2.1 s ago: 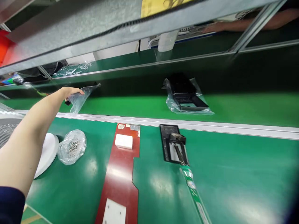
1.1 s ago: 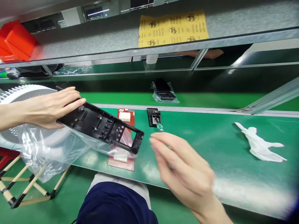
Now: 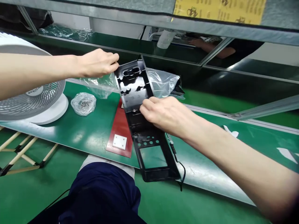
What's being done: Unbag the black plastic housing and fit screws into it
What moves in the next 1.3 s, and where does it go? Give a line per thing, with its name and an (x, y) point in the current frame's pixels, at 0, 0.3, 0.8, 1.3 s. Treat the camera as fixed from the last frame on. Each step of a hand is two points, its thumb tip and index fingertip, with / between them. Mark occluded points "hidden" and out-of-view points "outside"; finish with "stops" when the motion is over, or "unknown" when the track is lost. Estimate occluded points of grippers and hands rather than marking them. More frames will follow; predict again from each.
black plastic housing: (146, 121) (151, 123) (159, 125) (140, 117)
long clear plastic bag: (112, 84) (106, 83) (111, 116) (105, 116)
left hand: (105, 64)/(113, 66) (94, 45)/(96, 50) (112, 99)/(107, 105) (102, 134)/(109, 135)

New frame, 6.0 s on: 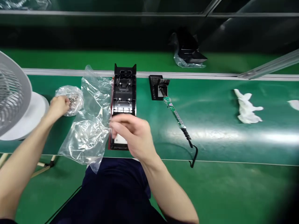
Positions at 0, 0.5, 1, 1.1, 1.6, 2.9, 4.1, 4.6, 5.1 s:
small metal screw: hidden (148, 147) (145, 141) (142, 140) hidden hidden hidden hidden hidden
small metal screw: hidden hidden hidden hidden hidden (111, 129) (117, 122) (121, 115) (122, 115)
right hand: (108, 120)/(106, 120) (148, 148)/(148, 144) (145, 142)/(146, 139) (142, 142)/(143, 139) (135, 120)/(133, 119) (124, 136)/(121, 134) (130, 121)/(132, 118) (141, 123)/(140, 120) (143, 126)/(141, 122)

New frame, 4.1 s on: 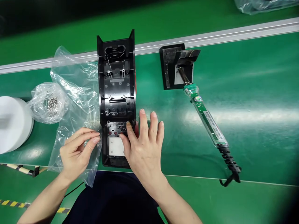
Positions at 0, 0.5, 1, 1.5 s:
small metal screw: (100, 136) (109, 122) (112, 120) (110, 122)
left hand: (98, 136)/(99, 135) (104, 123)/(109, 124) (111, 119)/(112, 121) (108, 126)/(112, 124)
right hand: (122, 130)/(128, 123) (136, 139)/(136, 131) (139, 141)/(138, 133) (144, 143)/(143, 136)

